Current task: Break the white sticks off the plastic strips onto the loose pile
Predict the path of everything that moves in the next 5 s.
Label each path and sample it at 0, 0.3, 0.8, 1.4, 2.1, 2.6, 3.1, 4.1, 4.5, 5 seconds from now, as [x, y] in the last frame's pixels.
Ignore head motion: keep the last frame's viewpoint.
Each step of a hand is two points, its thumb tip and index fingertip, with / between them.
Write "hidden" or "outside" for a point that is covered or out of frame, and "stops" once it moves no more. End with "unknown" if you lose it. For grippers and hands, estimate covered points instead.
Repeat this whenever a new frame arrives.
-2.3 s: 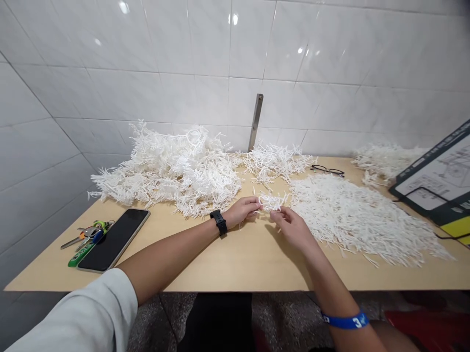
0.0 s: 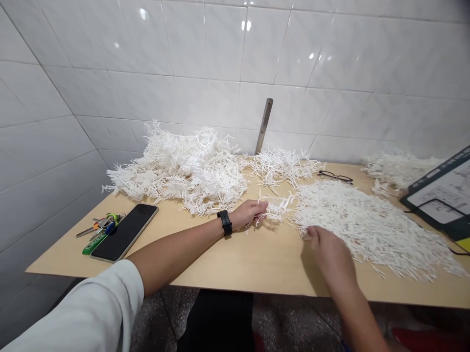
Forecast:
left hand: [270, 202]/[259, 216] [271, 205]/[260, 219] [276, 212]/[264, 225] [271, 201]/[259, 214] [274, 209]/[262, 223] [270, 201]/[258, 216] [272, 206]/[260, 221] [273, 210]/[260, 222] [273, 213]/[265, 225] [276, 222]/[273, 228]
right hand: [308, 237]/[302, 238] [289, 230]/[286, 224] [272, 218]/[275, 231] [277, 240]/[279, 254] [270, 218]/[274, 230] [297, 234]/[294, 231] [269, 215]/[270, 226] [270, 223]/[274, 239] [302, 234]/[293, 229] [280, 219]/[275, 218]

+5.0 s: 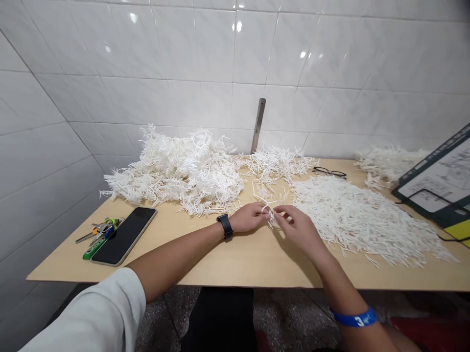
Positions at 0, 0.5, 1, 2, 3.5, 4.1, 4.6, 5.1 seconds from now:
white plastic strip with sticks: [269, 208] [265, 220] [270, 222] [268, 222] [269, 219] [269, 221] [267, 218] [269, 215]
left hand: [272, 217]/[269, 224] [270, 223]/[264, 231] stops
right hand: [276, 215]/[271, 213] [271, 231]/[281, 240] [286, 223]/[281, 227] [270, 227]/[277, 242] [276, 230]/[275, 239] [284, 247]/[295, 266] [274, 236]/[277, 247] [268, 233]/[274, 246]

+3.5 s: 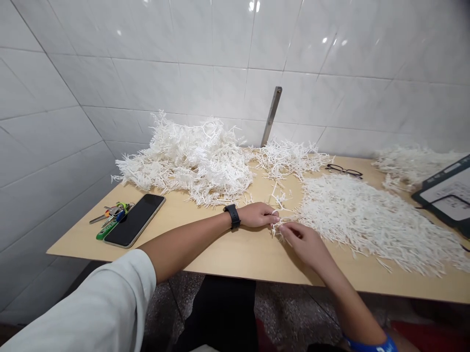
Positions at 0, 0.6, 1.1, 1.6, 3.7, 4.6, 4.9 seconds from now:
white plastic strip with dense sticks: hidden hidden hidden hidden hidden [247, 105] [290, 157]
left hand: [280, 222]/[271, 228] [278, 224]/[269, 229] [278, 219]/[270, 225] [280, 222]/[271, 228] [228, 185]/[228, 179] outside/[254, 11] [352, 57]/[316, 84]
right hand: [285, 226]/[282, 235] [292, 244]/[302, 263] [281, 232]/[284, 243] [276, 228]/[280, 242] [314, 230]/[315, 220] stops

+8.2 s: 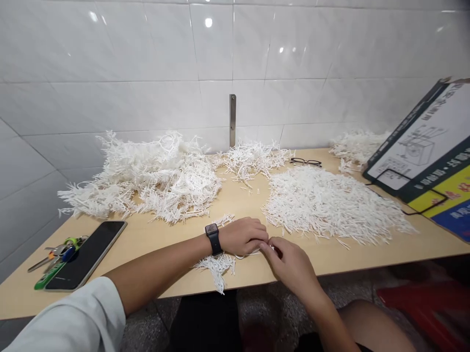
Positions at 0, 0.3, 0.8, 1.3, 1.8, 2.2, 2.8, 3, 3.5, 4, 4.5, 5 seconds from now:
left hand: [266, 245]/[263, 252] [264, 249]/[259, 256] [267, 239]/[263, 244] [264, 244]/[259, 249] [265, 235]/[264, 236] [263, 239]/[260, 243] [263, 228]/[261, 230] [263, 227]/[260, 232] [264, 231]/[263, 238] [261, 220]/[258, 225] [260, 221]/[258, 226] [265, 230]/[264, 236]
right hand: [263, 245]/[272, 260] [271, 258]/[286, 277] [269, 232]/[272, 241] [278, 266]/[287, 271] [260, 234]/[264, 247] [267, 252]/[273, 263] [256, 233]/[260, 244] [254, 236]/[260, 247] [264, 250]/[276, 255] [287, 218]/[288, 225] [251, 231]/[260, 246] [264, 247]/[277, 260]

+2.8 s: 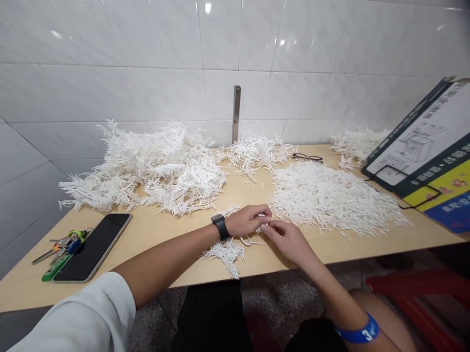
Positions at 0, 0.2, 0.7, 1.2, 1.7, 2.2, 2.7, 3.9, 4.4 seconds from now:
white plastic strip with dense sticks: [231, 247] [231, 249] [232, 252] [232, 248] [231, 249] [232, 252] [232, 247] [231, 249] [250, 243]
left hand: [271, 220]/[268, 222] [271, 219]/[268, 224] [272, 223]/[270, 229] [269, 212]/[265, 217] [268, 213]/[266, 218] [273, 222]/[271, 228] [267, 209]/[266, 213] [271, 235]/[276, 211] [268, 221]/[267, 221]
right hand: [264, 225]/[267, 236] [262, 228]/[268, 238] [272, 241]/[285, 246] [293, 210]/[293, 217] [259, 224]/[268, 238] [272, 238]/[286, 250] [287, 214]/[284, 215] [259, 221]/[264, 229] [271, 217]/[272, 224]

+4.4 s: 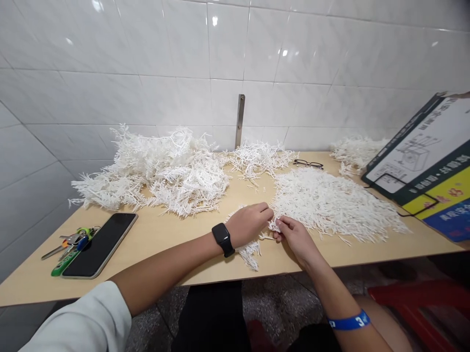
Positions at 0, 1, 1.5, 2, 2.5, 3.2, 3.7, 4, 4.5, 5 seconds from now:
white plastic strip with dense sticks: [252, 244] [238, 208] [245, 203] [255, 208] [255, 212] [258, 211] [257, 210] [257, 210] [258, 213] [258, 215]
left hand: [270, 224]/[269, 224] [263, 225]/[263, 231] [270, 216]/[258, 224] [269, 209]/[262, 212] [269, 216]/[260, 216] [271, 209]/[262, 215] [271, 218]/[262, 213] [272, 212]/[261, 214] [269, 212]/[260, 215] [267, 215]/[261, 218]
right hand: [273, 220]/[274, 227] [255, 209]/[256, 209] [267, 213]/[271, 206] [265, 211]/[270, 212] [262, 218]/[265, 227] [262, 223]/[266, 232] [260, 216]/[266, 233] [261, 222]/[269, 239] [261, 228]/[268, 246] [261, 233]/[274, 248]

